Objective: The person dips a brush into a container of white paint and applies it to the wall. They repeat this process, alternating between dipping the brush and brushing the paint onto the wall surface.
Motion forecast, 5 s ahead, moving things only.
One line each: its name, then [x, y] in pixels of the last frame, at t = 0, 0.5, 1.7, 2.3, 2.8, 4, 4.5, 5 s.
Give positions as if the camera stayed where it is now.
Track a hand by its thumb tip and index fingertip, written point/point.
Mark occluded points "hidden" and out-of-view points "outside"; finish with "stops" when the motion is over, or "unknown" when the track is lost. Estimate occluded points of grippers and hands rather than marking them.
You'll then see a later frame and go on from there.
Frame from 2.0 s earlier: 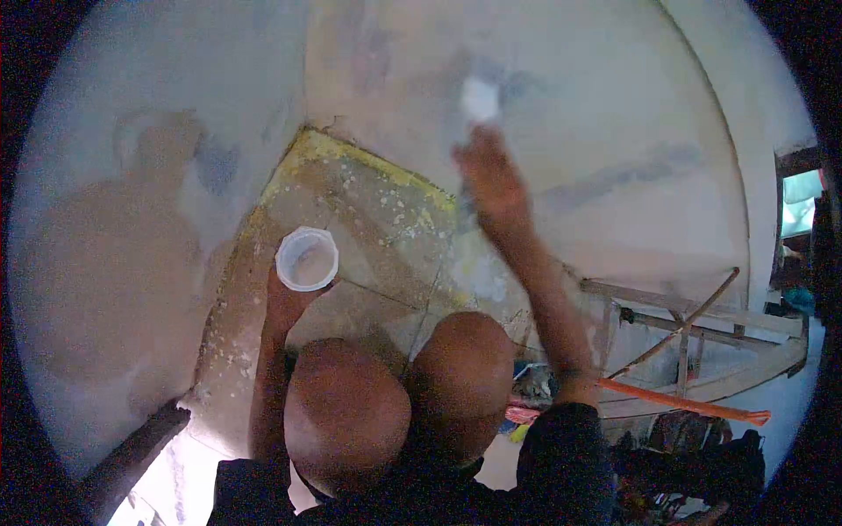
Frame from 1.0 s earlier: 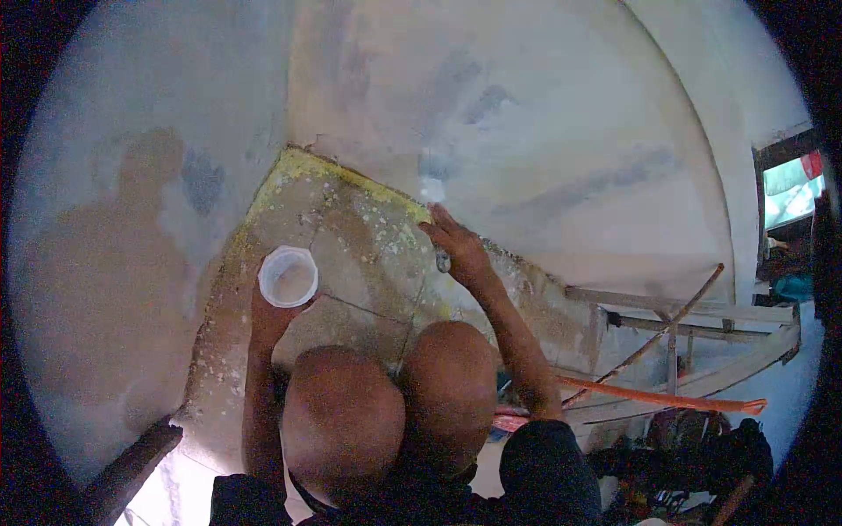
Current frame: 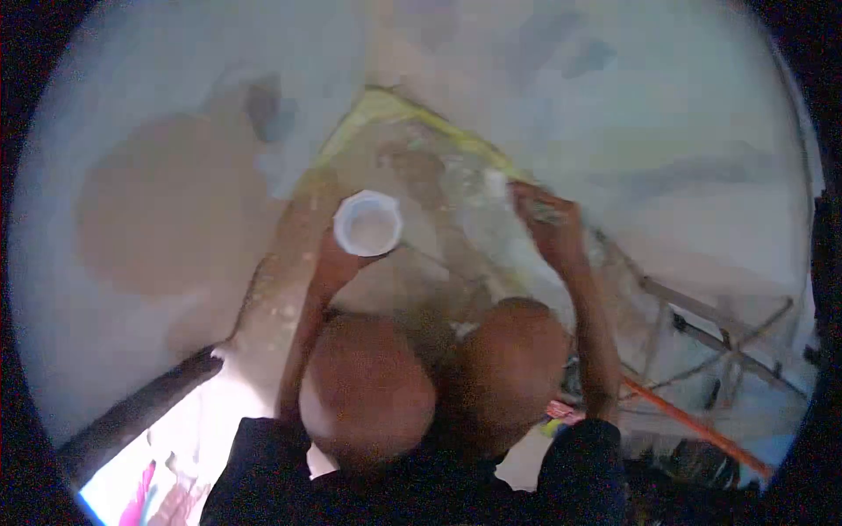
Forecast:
white plastic paint cup: [367, 224] [370, 225] [358, 217] [344, 194] [314, 197] [328, 195] [326, 193] [355, 199]
paint-covered paintbrush: [521, 197] [466, 212] [398, 219] [447, 151] [405, 104] [401, 93] [425, 65] [440, 193]
left hand: [391, 245]/[371, 199] [389, 242]/[370, 200] [383, 222]/[369, 194] [370, 205]/[337, 175] [349, 211]/[324, 181] [362, 204]/[330, 182] [357, 201]/[322, 175] [369, 204]/[363, 174]
right hand: [520, 202]/[515, 190] [494, 185]/[492, 192] [390, 229]/[394, 212] [471, 145]/[466, 144] [443, 117]/[430, 114] [428, 100]/[415, 102] [468, 80]/[450, 73] [460, 188]/[453, 187]

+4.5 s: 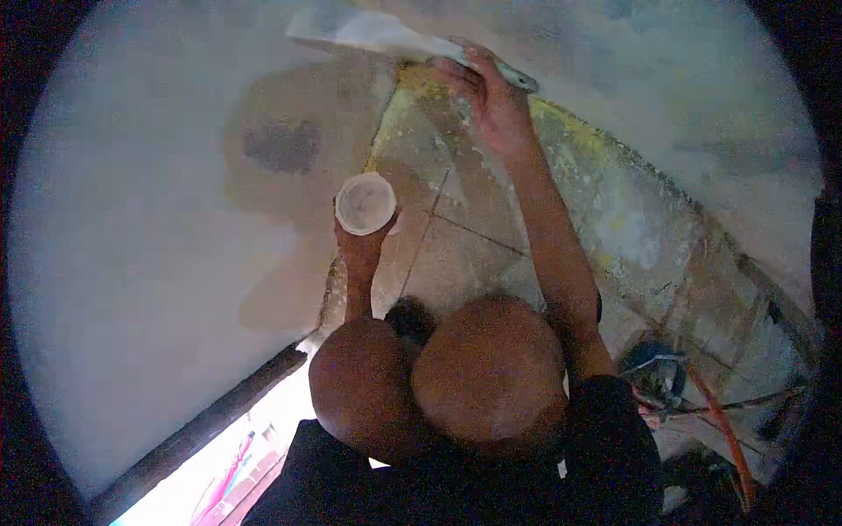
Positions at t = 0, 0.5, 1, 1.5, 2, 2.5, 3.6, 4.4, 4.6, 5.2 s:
white plastic paint cup: [364, 204] [399, 202] [409, 204] [385, 186] [370, 175] [366, 177] [365, 186] stops
paint-covered paintbrush: [421, 45] [477, 194] [460, 209] [488, 168] [440, 73] [422, 18] [439, 34] [445, 81] [421, 41] [439, 100]
left hand: [398, 207]/[357, 185] [417, 203]/[402, 175] [432, 201]/[416, 179] [416, 188]/[375, 159] [404, 174]/[363, 158] [400, 178]/[361, 163] stops
right hand: [478, 48]/[459, 43] [500, 186]/[493, 184] [456, 216]/[452, 198] [500, 157]/[494, 153] [456, 73]/[456, 76] [455, 37]/[445, 37] [448, 41]/[444, 34] [454, 81]/[452, 84] [452, 37]/[444, 37] [453, 91]/[452, 91]

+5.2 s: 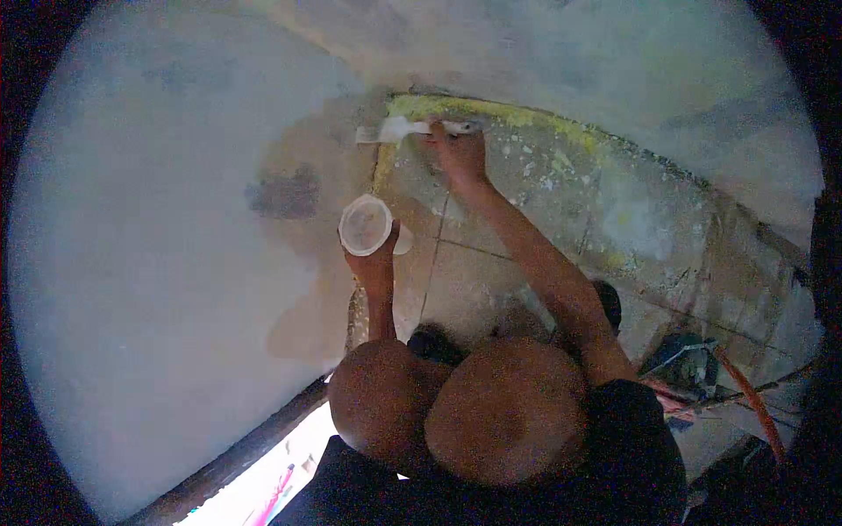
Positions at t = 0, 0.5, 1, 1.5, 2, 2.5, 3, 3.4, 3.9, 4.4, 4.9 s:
white plastic paint cup: [366, 225] [350, 233] [357, 233] [360, 231] [374, 234] [401, 239] [395, 234] [377, 227] [399, 244] [394, 250] [392, 249]
paint-covered paintbrush: [420, 129] [405, 156] [365, 109] [365, 102] [435, 188] [446, 241] [444, 237] [387, 81] [356, 120] [141, 18] [281, 80]
left hand: [397, 218]/[356, 207] [380, 224]/[343, 218] [387, 228]/[351, 220] [388, 228]/[346, 219] [402, 236]/[358, 214] [424, 234]/[406, 210] [423, 235]/[394, 209] [400, 229]/[357, 218] [418, 246]/[384, 228] [416, 254]/[376, 233] [419, 255]/[375, 235]
right hand: [431, 118]/[432, 117] [422, 149]/[420, 151] [391, 103]/[389, 101] [388, 85]/[389, 83] [468, 160]/[465, 161] [453, 239]/[450, 233] [448, 234]/[447, 227] [474, 64]/[454, 69] [396, 92]/[387, 91] outside [332, 24]/[323, 41]

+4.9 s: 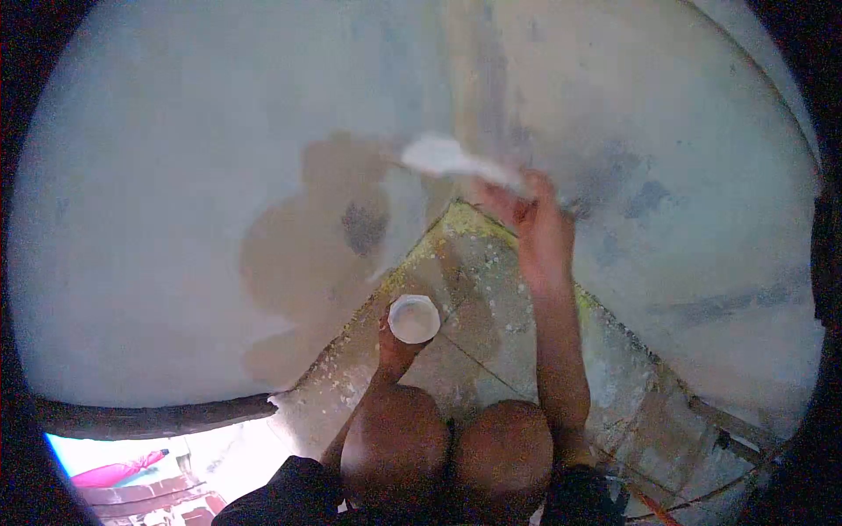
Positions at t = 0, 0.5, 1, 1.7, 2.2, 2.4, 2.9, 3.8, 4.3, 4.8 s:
white plastic paint cup: [413, 318] [414, 322] [400, 314] [403, 324] [372, 309] [379, 310] [368, 319] [383, 319] [390, 320] [394, 320]
paint-covered paintbrush: [474, 166] [476, 83] [500, 243] [438, 327] [455, 291] [451, 241] [434, 270] [447, 276] [442, 283] [455, 239]
left hand: [432, 333]/[406, 301] [432, 336]/[406, 303] [408, 322]/[397, 298] [417, 330]/[408, 305] [397, 316]/[362, 292] [402, 319]/[368, 294] [393, 323]/[361, 303] [408, 326]/[379, 303] [415, 329]/[389, 306] [419, 329]/[395, 305]
right hand: [536, 168]/[510, 163] [530, 100]/[503, 95] [557, 239]/[539, 237] [432, 328]/[436, 322] [482, 283]/[470, 281] [490, 259]/[477, 253] [465, 266]/[458, 264] [473, 281]/[463, 273] [468, 284]/[459, 279] [490, 249]/[476, 243]

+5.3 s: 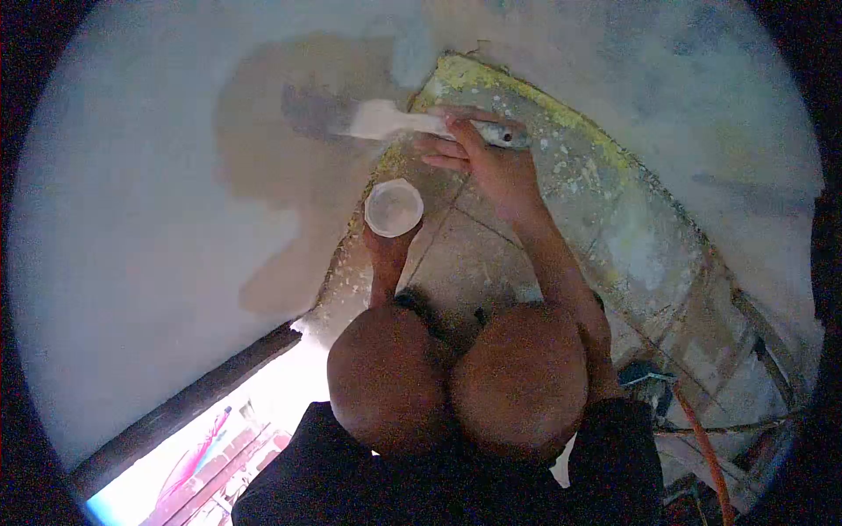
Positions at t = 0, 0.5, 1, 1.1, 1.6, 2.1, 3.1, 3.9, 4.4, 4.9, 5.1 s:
white plastic paint cup: [393, 208] [395, 208] [405, 214] [404, 213] [411, 224] [395, 217] [304, 312] [305, 385] [345, 368] [356, 378] [354, 379]
paint-covered paintbrush: [421, 124] [390, 114] [470, 164] [483, 179] [465, 227] [497, 206] [339, 225] [295, 284] [324, 425] [352, 419] [350, 417]
left hand: [425, 213]/[392, 190] [425, 215]/[394, 193] [424, 218]/[406, 197] [423, 216]/[407, 195] [436, 225]/[418, 194] [429, 224]/[390, 196] [328, 304]/[303, 299] [326, 382]/[283, 370] [365, 371]/[328, 355] [368, 379]/[333, 367] [366, 380]/[331, 369]
right hand: [457, 113]/[442, 112] [462, 112]/[435, 105] [517, 159]/[504, 157] [535, 168]/[521, 166] [470, 230]/[466, 220] [548, 187]/[532, 188] [387, 231]/[369, 219] [317, 248]/[300, 232] [342, 432]/[322, 424] [368, 418]/[353, 423] [364, 416]/[351, 420]

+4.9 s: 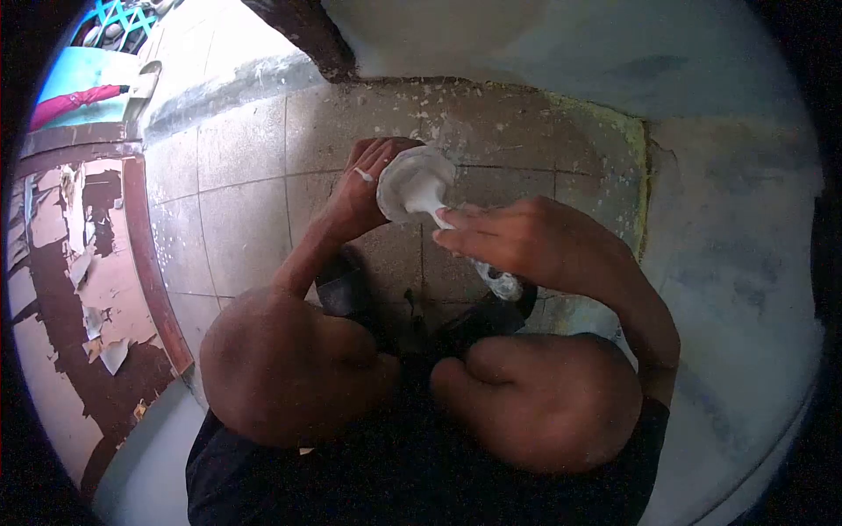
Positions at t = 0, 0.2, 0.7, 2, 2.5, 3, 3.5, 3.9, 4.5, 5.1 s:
white plastic paint cup: [414, 184] [409, 182] [418, 178] [410, 131] [402, 131] [404, 129] [419, 168] [422, 174] [426, 155] [493, 98]
paint-covered paintbrush: [451, 227] [443, 223] [457, 218] [568, 71] hidden [519, 136] [457, 208] [452, 209] [491, 188] [608, 158]
left hand: [414, 198]/[418, 148] [407, 196]/[411, 147] [416, 192]/[420, 137] [431, 154]/[401, 106] [423, 153]/[397, 108] [418, 158]/[396, 106] [421, 182]/[419, 135] [427, 185]/[428, 140] [434, 171]/[433, 125] [504, 129]/[491, 65]
right hand: [487, 248]/[451, 234] [478, 241]/[441, 227] [491, 243]/[454, 222] [593, 150]/[584, 101] unknown

